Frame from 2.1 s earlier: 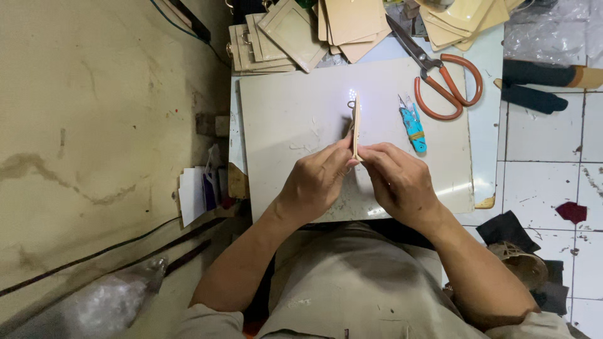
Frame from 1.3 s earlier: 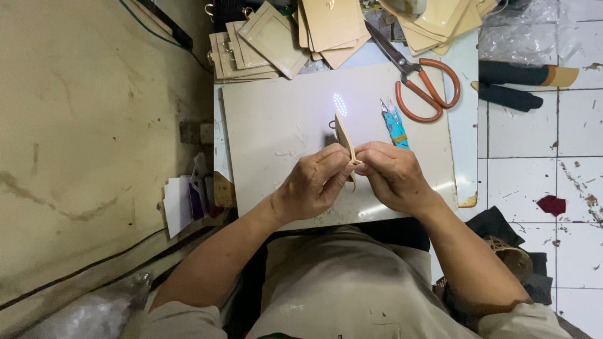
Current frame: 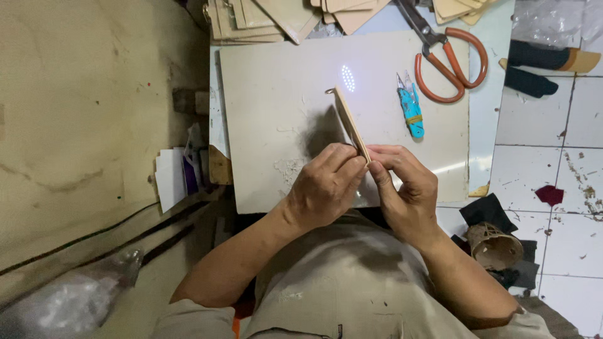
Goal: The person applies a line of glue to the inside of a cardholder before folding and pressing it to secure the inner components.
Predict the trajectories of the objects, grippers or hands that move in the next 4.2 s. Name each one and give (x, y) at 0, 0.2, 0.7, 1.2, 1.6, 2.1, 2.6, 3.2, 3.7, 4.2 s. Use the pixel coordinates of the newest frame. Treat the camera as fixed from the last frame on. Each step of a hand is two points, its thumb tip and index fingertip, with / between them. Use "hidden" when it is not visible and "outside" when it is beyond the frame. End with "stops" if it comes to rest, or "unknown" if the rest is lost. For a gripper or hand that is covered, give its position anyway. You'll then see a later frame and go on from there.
beige cardholder with clear window and metal ring: (351, 127) (350, 115) (347, 116) (351, 115) (350, 115) (343, 121) (334, 126) (338, 120) (322, 133) (347, 126)
left hand: (367, 168)/(365, 166) (370, 161)/(357, 159) (362, 157)/(352, 157) (353, 155)/(349, 161) (362, 155)/(354, 163) (364, 158)/(357, 164) (360, 162)/(353, 166) (354, 153)/(342, 163) (340, 163)/(331, 170) (361, 153)/(345, 159)
right hand: (369, 161)/(362, 153) (364, 152)/(355, 148) (367, 152)/(354, 148) (355, 156)/(359, 142) (367, 151)/(362, 150) (368, 150)/(364, 143) (365, 140)/(357, 148) (348, 156)/(346, 131) (356, 132)/(343, 148) (372, 154)/(359, 146)

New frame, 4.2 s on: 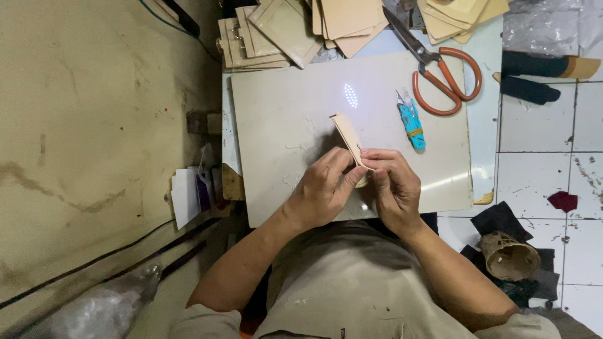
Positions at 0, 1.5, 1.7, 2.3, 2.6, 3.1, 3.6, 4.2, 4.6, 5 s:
beige cardholder with clear window and metal ring: (351, 143) (361, 140) (361, 142) (360, 143) (360, 141) (355, 147) (367, 144) (367, 148) (366, 148) (372, 151)
left hand: (365, 167)/(351, 174) (362, 154)/(357, 161) (357, 155)/(353, 164) (364, 143)/(357, 128) (360, 144)/(357, 139) (348, 147)/(345, 150) (363, 144)/(363, 130) (359, 146)/(364, 140) (359, 149)/(364, 135) (364, 143)/(370, 129)
right hand: (376, 168)/(363, 161) (368, 150)/(362, 150) (369, 142)/(365, 150) (364, 156)/(366, 130) (367, 147)/(360, 137) (371, 136)/(362, 140) (371, 148)/(368, 128) (371, 139)/(361, 136) (371, 139)/(361, 135) (374, 133)/(366, 136)

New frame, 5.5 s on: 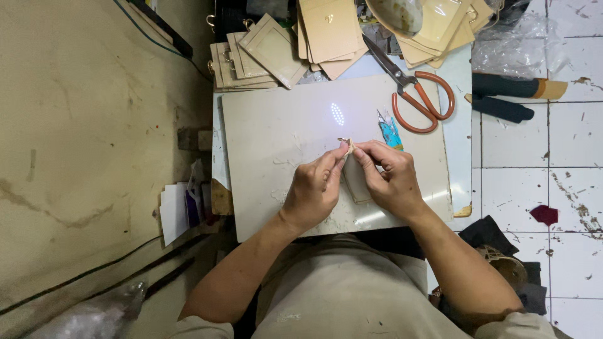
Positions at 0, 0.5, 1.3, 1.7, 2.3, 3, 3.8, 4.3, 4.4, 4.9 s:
beige cardholder with clear window and metal ring: (355, 171) (356, 174) (354, 174) (353, 176) (348, 181) (352, 182) (353, 182) (357, 183) (358, 183) (340, 169)
left hand: (342, 159)/(349, 150) (339, 161)/(349, 152) (340, 163)/(345, 148) (336, 160)/(346, 150) (338, 160)/(342, 154) (337, 159)/(340, 161) (339, 159)/(340, 163) (340, 158)/(342, 162) (341, 158)/(342, 163) (317, 135)/(331, 128)
right hand: (355, 147)/(346, 151) (360, 153)/(350, 152) (347, 154)/(339, 157) (349, 153)/(339, 159) (342, 162)/(331, 157) (347, 164)/(338, 158) (354, 164)/(343, 160) (353, 163)/(346, 160) (357, 162)/(349, 158) (368, 138)/(363, 115)

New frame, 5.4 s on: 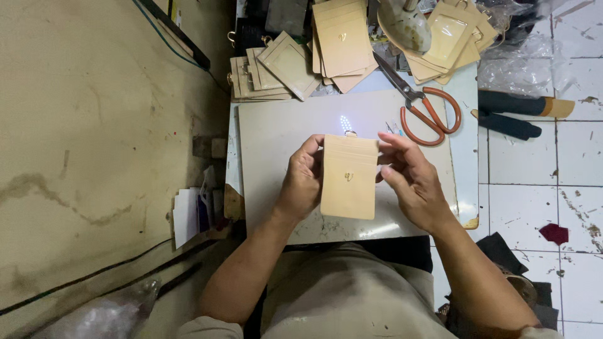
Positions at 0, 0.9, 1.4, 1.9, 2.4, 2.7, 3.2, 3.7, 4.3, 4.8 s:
beige cardholder with clear window and metal ring: (350, 176) (361, 177) (365, 180) (373, 152) (344, 152) (352, 163) (351, 172) (355, 166) (421, 106) (452, 42)
left hand: (351, 165)/(344, 144) (375, 178)/(371, 159) (368, 173)/(367, 166) (342, 176)/(342, 172) (310, 150)/(313, 142) (343, 178)/(354, 163) (327, 185)/(331, 168) (335, 169)/(338, 163) (333, 164)/(337, 157) (347, 173)/(346, 164)
right hand: (384, 168)/(381, 133) (383, 157)/(375, 163) (374, 161)/(365, 163) (386, 141)/(391, 131) (405, 162)/(391, 139) (373, 175)/(377, 149) (363, 183)/(366, 161) (381, 170)/(371, 157) (446, 106)/(457, 86) outside/(547, 215)

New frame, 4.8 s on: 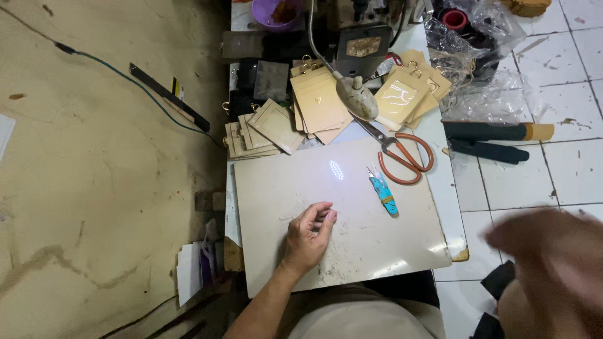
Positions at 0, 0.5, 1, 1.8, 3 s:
left hand: (334, 215)/(333, 207) (335, 217)/(334, 208) (328, 215)/(327, 206) (346, 210)/(348, 207) (298, 114)/(297, 112)
right hand: (558, 253)/(500, 243) outside (415, 296)/(427, 274) (399, 290)/(426, 264) (420, 224)/(424, 216)

